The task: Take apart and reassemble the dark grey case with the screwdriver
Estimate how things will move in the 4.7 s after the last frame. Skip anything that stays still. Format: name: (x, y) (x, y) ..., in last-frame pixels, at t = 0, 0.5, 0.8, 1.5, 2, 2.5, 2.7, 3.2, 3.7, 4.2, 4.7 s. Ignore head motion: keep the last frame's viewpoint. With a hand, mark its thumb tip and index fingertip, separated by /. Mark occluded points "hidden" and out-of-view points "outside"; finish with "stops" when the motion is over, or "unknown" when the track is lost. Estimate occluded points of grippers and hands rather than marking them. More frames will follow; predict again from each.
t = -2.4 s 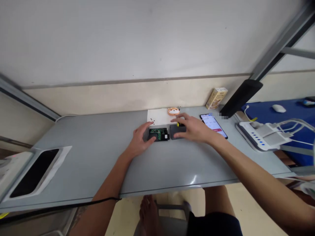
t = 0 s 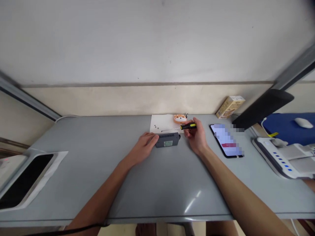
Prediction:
black and yellow screwdriver: (184, 127) (179, 131) (180, 131) (175, 128) (190, 125) (191, 128) (191, 129) (190, 128) (173, 126) (173, 125) (186, 119)
tiny black screw: hidden hidden hidden hidden hidden hidden hidden hidden hidden (157, 124) (168, 117)
left hand: (159, 136)/(157, 146) (154, 142)/(155, 135) (155, 142)/(158, 139) (151, 143)/(155, 140) (165, 143)/(170, 141) (167, 140)/(170, 140) (167, 140)/(170, 140) (168, 141)/(173, 139) (166, 143)/(173, 140) (155, 143)/(158, 136) (157, 141)/(158, 135)
right hand: (194, 117)/(186, 125) (188, 120)/(181, 128) (188, 119)/(182, 127) (180, 122)/(173, 127) (200, 115)/(194, 123) (198, 117)/(195, 124) (198, 117)/(195, 124) (198, 117)/(195, 124) (178, 123)/(175, 125) (179, 122)/(175, 124) (197, 114)/(190, 118)

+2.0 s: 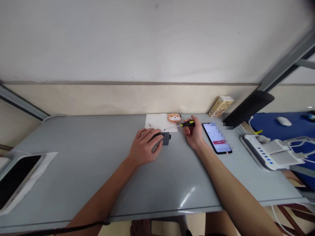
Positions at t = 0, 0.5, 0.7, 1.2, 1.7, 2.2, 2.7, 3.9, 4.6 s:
black and yellow screwdriver: (183, 125) (184, 127) (184, 128) (183, 127) (167, 125) (167, 124) (180, 118) (182, 117) (175, 129)
dark grey case base with circuit board: (159, 140) (160, 140) (161, 140) (161, 140) (160, 139) (158, 141) (162, 142) (162, 146) (163, 142)
dark grey vented case cover: (160, 136) (161, 136) (162, 136) (162, 136) (160, 136) (158, 136) (162, 140) (161, 148) (163, 144)
tiny black screw: hidden hidden hidden hidden hidden (151, 123) (162, 116) (163, 114) hidden
left hand: (159, 142)/(163, 140) (160, 139)/(164, 139) (161, 139)/(164, 139) (162, 140)/(166, 137) (160, 142)/(167, 138) (149, 142)/(152, 135) (152, 140)/(152, 134) (151, 143)/(154, 144) (148, 134)/(153, 137)
right hand: (192, 115)/(187, 122) (191, 116)/(188, 123) (191, 116)/(188, 123) (191, 116)/(188, 123) (171, 123)/(169, 124) (173, 122)/(169, 123) (189, 114)/(183, 117) (192, 114)/(186, 116) (183, 122)/(180, 125)

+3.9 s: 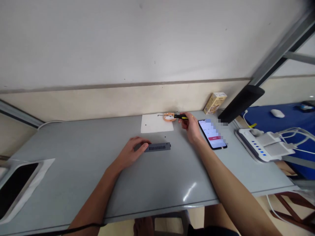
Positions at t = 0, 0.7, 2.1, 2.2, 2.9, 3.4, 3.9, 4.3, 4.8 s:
black and yellow screwdriver: (177, 116) (170, 128) (170, 129) (170, 126) (160, 126) (179, 121) (182, 126) stops
tiny black screw: (146, 125) (146, 125) (146, 125) (146, 125) (145, 124) (160, 126) hidden hidden hidden
left hand: (147, 144)/(150, 144) (143, 135)/(150, 138) (146, 145)/(150, 140) (146, 145)/(151, 141) (147, 144)/(149, 141) (150, 139)/(154, 139) (161, 142)/(165, 139) (164, 142)/(166, 138) (153, 146)/(158, 135)
right hand: (186, 112)/(180, 115) (177, 121)/(174, 124) (178, 121)/(175, 125) (178, 119)/(174, 123) (163, 123)/(161, 123) (188, 111)/(184, 118) (187, 114)/(186, 120) (186, 114)/(186, 120) (186, 117)/(183, 122)

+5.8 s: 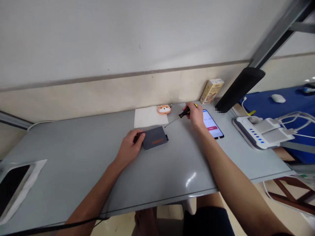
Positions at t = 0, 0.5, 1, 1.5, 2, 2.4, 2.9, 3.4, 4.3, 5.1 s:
black and yellow screwdriver: (184, 113) (185, 113) (187, 112) (184, 113) (178, 118) (179, 117) (179, 112) (176, 112) (183, 111) (175, 119)
dark grey vented case cover: (154, 138) (155, 139) (155, 139) (153, 131) stops
left hand: (144, 135)/(145, 133) (145, 135)/(146, 133) (149, 149)/(149, 133) (142, 133)/(147, 133) (145, 127)/(149, 122) (158, 135)/(162, 133) (157, 135)/(163, 131) (138, 126)/(142, 121) (146, 138)/(148, 129) (140, 135)/(143, 132)
right hand: (187, 103)/(184, 110) (189, 102)/(187, 108) (191, 101)/(189, 108) (189, 102)/(189, 107) (182, 105)/(181, 111) (182, 105)/(182, 111) (186, 104)/(182, 108) (181, 104)/(179, 111) (192, 103)/(186, 110) (185, 110)/(178, 118)

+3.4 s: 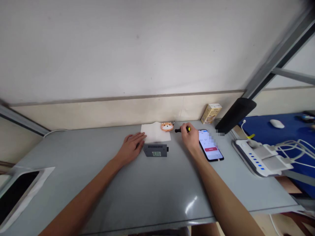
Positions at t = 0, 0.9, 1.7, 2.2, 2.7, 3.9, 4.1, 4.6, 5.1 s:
black and yellow screwdriver: (179, 130) (185, 131) (177, 138) (175, 141) (171, 144) (171, 144) (171, 143) (171, 142) (182, 139)
left hand: (143, 141)/(146, 136) (150, 154)/(152, 145) (144, 150)/(147, 148) (143, 153)/(147, 151) (142, 152)/(148, 151) (143, 154)/(146, 153) (144, 155)/(147, 154) (146, 155)/(148, 154) (142, 141)/(143, 142)
right hand: (184, 124)/(182, 130) (193, 124)/(187, 130) (187, 131)/(180, 137) (182, 131)/(178, 138) (179, 133)/(175, 140) (180, 132)/(178, 138) (178, 133)/(176, 139) (178, 132)/(176, 138) (189, 128)/(188, 134)

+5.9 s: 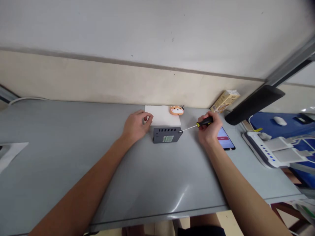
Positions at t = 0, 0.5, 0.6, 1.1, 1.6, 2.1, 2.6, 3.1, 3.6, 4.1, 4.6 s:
black and yellow screwdriver: (200, 124) (201, 124) (200, 124) (201, 123) (196, 122) (198, 121) (208, 124) (206, 139) (191, 143) (189, 144) (187, 146)
dark grey vented case cover: (167, 131) (169, 132) (169, 132) (169, 132) (168, 131) (168, 131) (168, 135) (169, 137) stops
left hand: (152, 117)/(153, 119) (177, 136)/(179, 133) (176, 135)/(179, 133) (180, 134)/(179, 132) (151, 116)/(151, 117) (151, 118)/(154, 115) (164, 129)/(166, 128) (164, 130)/(166, 131) (167, 147)/(169, 127) (162, 153)/(175, 130) (162, 153)/(175, 131)
right hand: (210, 112)/(208, 119) (210, 111)/(209, 119) (210, 111)/(209, 118) (209, 111)/(208, 118) (204, 112)/(202, 118) (208, 111)/(205, 117) (222, 112)/(215, 121) (215, 124)/(211, 138) (201, 130)/(195, 143) (201, 129)/(192, 142) (199, 134)/(191, 146)

